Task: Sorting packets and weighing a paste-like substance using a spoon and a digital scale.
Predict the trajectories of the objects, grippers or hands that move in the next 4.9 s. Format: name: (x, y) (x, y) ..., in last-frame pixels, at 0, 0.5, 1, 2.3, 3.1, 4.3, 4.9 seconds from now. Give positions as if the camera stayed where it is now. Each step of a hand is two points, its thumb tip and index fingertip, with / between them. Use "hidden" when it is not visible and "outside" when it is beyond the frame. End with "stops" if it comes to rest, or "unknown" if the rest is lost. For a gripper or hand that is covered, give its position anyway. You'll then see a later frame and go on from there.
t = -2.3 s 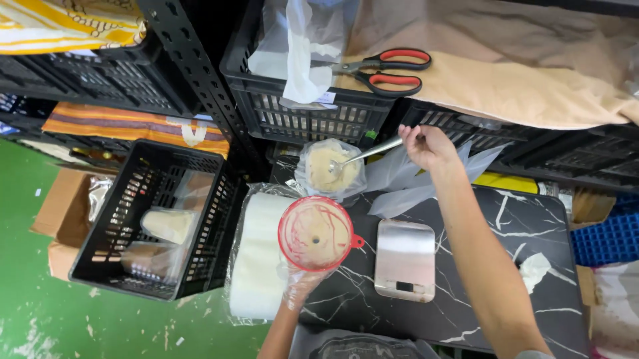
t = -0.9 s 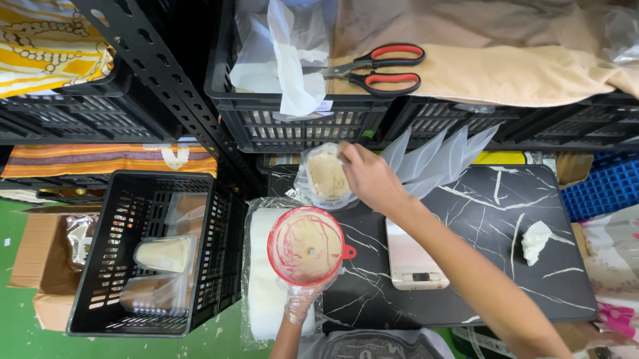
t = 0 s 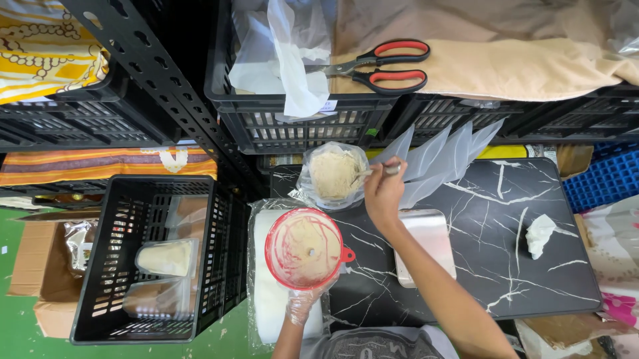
red plastic funnel: hidden hidden (304, 244) (341, 224) (447, 228) (500, 243) (499, 247)
long metal spoon: (374, 172) (382, 187) (385, 193) (465, 192) (584, 238) (590, 243) (599, 268)
right hand: (380, 166)/(384, 164) (386, 183)/(390, 183) (392, 189)/(397, 189) (508, 185)/(526, 186) (614, 231)/(621, 228) (617, 232)/(622, 228) (597, 261)/(611, 262)

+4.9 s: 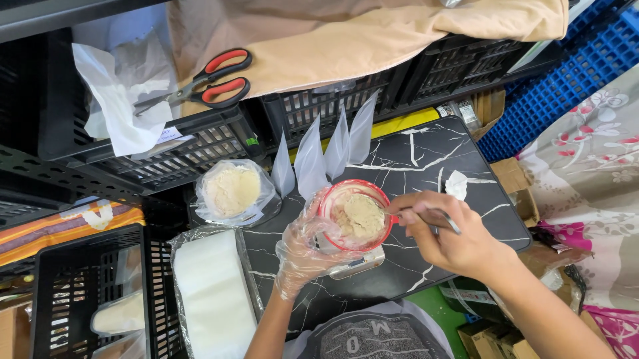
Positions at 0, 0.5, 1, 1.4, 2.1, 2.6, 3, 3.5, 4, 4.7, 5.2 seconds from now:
red plastic funnel: (354, 216) (351, 218) (351, 219) (351, 219) (351, 218) (346, 219) (344, 220) (341, 220) (342, 220) (348, 218) (348, 218)
long metal spoon: (407, 213) (389, 194) (392, 169) (402, 168) (393, 172) (425, 188) (393, 203) (394, 203) (412, 195) (422, 181) (423, 182)
left hand: (360, 253)/(336, 235) (357, 256)/(330, 233) (361, 256)/(330, 234) (360, 258)/(330, 233) (359, 259)/(330, 236) (351, 261)/(324, 236) (348, 262)/(322, 241) (345, 263)/(319, 244) (347, 262)/(323, 242) (356, 258)/(325, 239) (358, 257)/(326, 239)
right hand: (406, 208)/(413, 206) (385, 192)/(391, 176) (393, 141)/(409, 132) (412, 135)/(429, 123) (399, 146)/(414, 138) (438, 160)/(462, 154) (396, 187)/(408, 181) (400, 185)/(412, 178) (429, 169)/(445, 163) (431, 147)/(452, 146) (442, 152)/(459, 157)

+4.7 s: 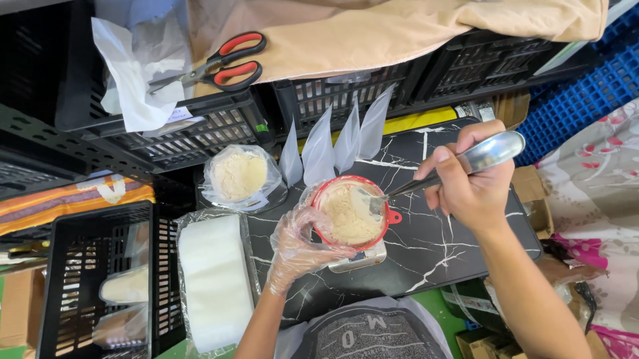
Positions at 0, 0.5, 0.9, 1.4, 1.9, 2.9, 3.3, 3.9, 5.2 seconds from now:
long metal spoon: (429, 181) (431, 182) (424, 212) (438, 200) (431, 197) (441, 207) (435, 214) (426, 209) (470, 218)
right hand: (442, 147)/(465, 146) (454, 152)/(472, 159) (439, 186)/(459, 195) (452, 171)/(470, 178) (444, 168)/(460, 178) (456, 184)/(470, 193) (435, 198)/(453, 204) (431, 194)/(447, 201) (487, 197)/(496, 212)

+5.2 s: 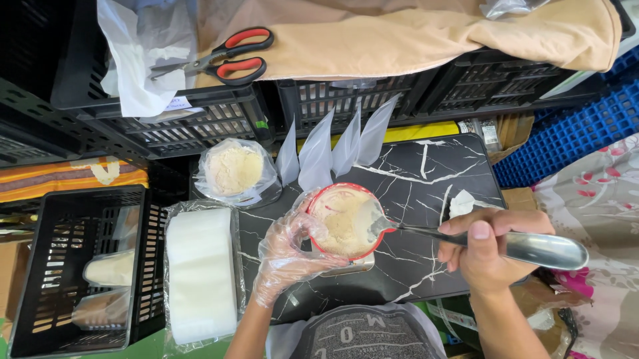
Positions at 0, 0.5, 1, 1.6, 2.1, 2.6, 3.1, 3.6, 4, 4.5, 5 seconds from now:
long metal spoon: (459, 239) (448, 233) (430, 232) (435, 231) (422, 230) (420, 239) (416, 211) (423, 207) (416, 208) (421, 212) (420, 237)
right hand: (478, 221)/(485, 236) (476, 215)/(484, 228) (447, 216)/(458, 228) (440, 213)/(449, 228) (427, 217)/(441, 229) (421, 228)/(440, 235) (456, 194)/(457, 208) (461, 177)/(463, 189) (453, 180)/(455, 192) (461, 193)/(462, 207) (434, 228)/(433, 236)

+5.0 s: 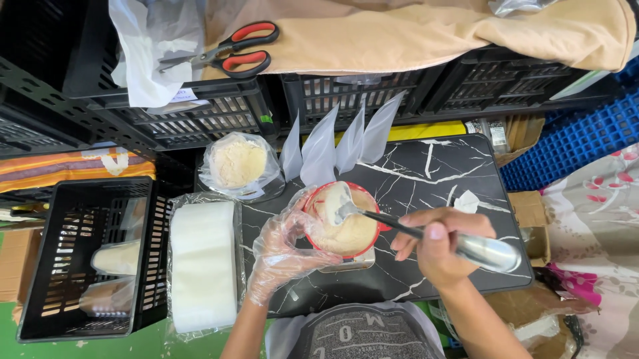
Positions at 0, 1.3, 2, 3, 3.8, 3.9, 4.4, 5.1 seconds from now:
long metal spoon: (417, 232) (425, 249) (426, 251) (428, 228) (412, 258) (417, 255) (406, 243) (417, 241)
left hand: (343, 260)/(319, 233) (343, 258)/(317, 238) (339, 259)/(314, 233) (336, 263)/(314, 236) (332, 267)/(306, 222) (332, 266)/(305, 220) (332, 261)/(303, 213) (345, 259)/(318, 187)
right hand: (431, 224)/(430, 232) (438, 244)/(426, 244) (442, 245)/(422, 251) (489, 231)/(470, 248) (461, 255)/(457, 269) (471, 248)/(463, 263) (452, 239)/(445, 255) (486, 256)/(447, 251)

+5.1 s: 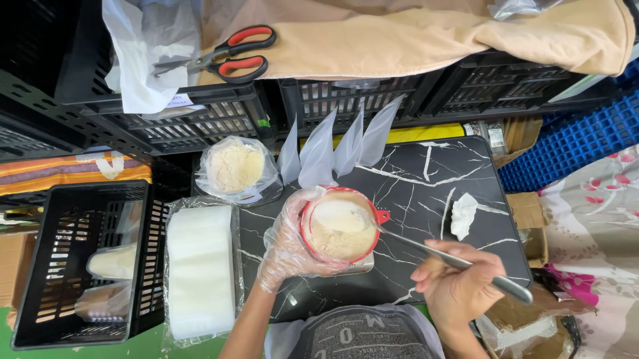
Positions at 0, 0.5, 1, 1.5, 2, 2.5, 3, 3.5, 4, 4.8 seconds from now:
red plastic funnel: (340, 225) (342, 227) (344, 229) (347, 234) (347, 231) (348, 228) (346, 228) (343, 231) (344, 238) (348, 241)
long metal spoon: (421, 247) (422, 267) (416, 250) (410, 203) (404, 192) (434, 221) (423, 238) (413, 220) (404, 203) (412, 213)
left hand: (349, 266)/(321, 193) (365, 269)/(335, 199) (353, 273)/(326, 198) (352, 277)/(331, 199) (351, 277)/(326, 197) (356, 274)/(321, 189) (365, 266)/(322, 192) (346, 275)/(325, 195) (348, 290)/(330, 192) (351, 286)/(332, 193)
right hand: (492, 263)/(452, 257) (465, 280)/(457, 287) (462, 254)/(428, 262) (470, 190)/(419, 198) (461, 153)/(417, 178) (494, 216)/(468, 217) (472, 226)/(489, 235) (469, 200)/(470, 191) (458, 173)/(440, 166) (495, 203)/(446, 213)

